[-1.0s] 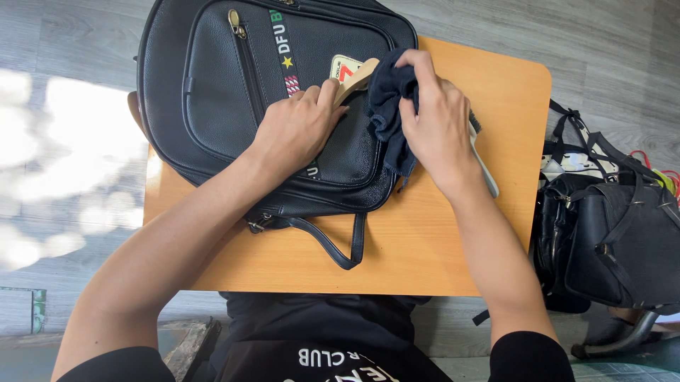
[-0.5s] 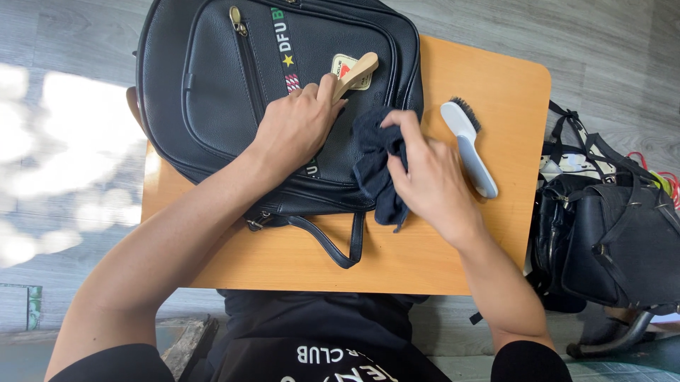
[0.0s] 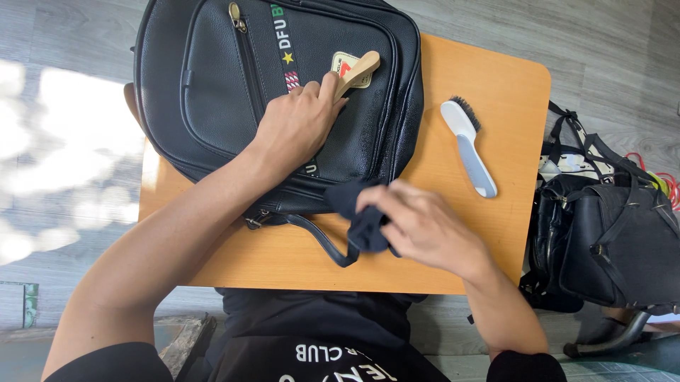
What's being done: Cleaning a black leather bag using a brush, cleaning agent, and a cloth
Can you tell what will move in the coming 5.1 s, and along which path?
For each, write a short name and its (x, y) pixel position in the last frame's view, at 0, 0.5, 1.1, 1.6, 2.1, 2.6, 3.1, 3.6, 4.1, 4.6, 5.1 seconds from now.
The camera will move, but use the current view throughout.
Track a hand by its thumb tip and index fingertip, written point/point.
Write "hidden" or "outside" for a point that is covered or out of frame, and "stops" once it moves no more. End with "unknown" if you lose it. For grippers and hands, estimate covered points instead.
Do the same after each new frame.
dark cleaning cloth: (363, 215) (376, 203) (390, 186) (410, 96) (392, 121) (472, 151) (508, 101) (523, 104) stops
wooden-handled brush: (348, 80) (348, 82) (351, 81) (351, 82) (349, 83) (350, 79) (349, 78) (383, 145) (470, 87) (467, 91) (454, 98)
left hand: (342, 101)/(331, 82) (340, 103)/(331, 81) (341, 103)/(332, 79) (346, 106)/(331, 89) (339, 104)/(332, 82) (342, 102)/(330, 82) (346, 103)/(331, 87) (372, 142)/(374, 129) (387, 196)/(362, 170) (356, 183)/(348, 182) (344, 190)/(332, 190)
right hand: (389, 217)/(361, 195) (399, 212)/(377, 190) (408, 189)/(391, 168) (433, 100)/(428, 67) (409, 123)/(401, 90) (472, 141)/(492, 103) (513, 99)/(520, 59) (382, 164)/(386, 130) (478, 122)/(478, 101) (478, 125)/(476, 104) (469, 125)/(469, 102)

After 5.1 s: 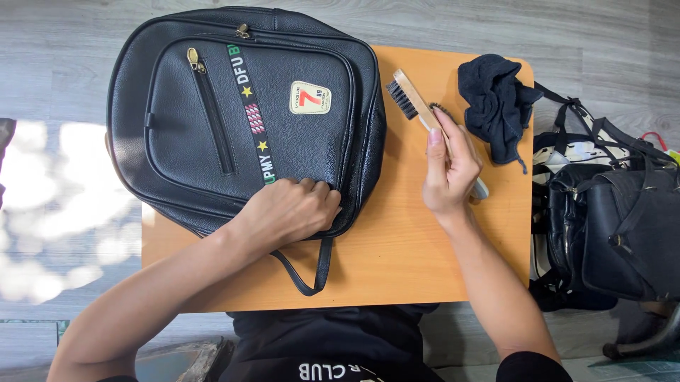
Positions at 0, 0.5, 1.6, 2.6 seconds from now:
black leather backpack: (245, 122) (247, 125) (245, 156) (257, 163)
left hand: (326, 207)/(315, 208) (346, 199)/(317, 202) (328, 244)/(311, 243) (239, 33)/(238, 24)

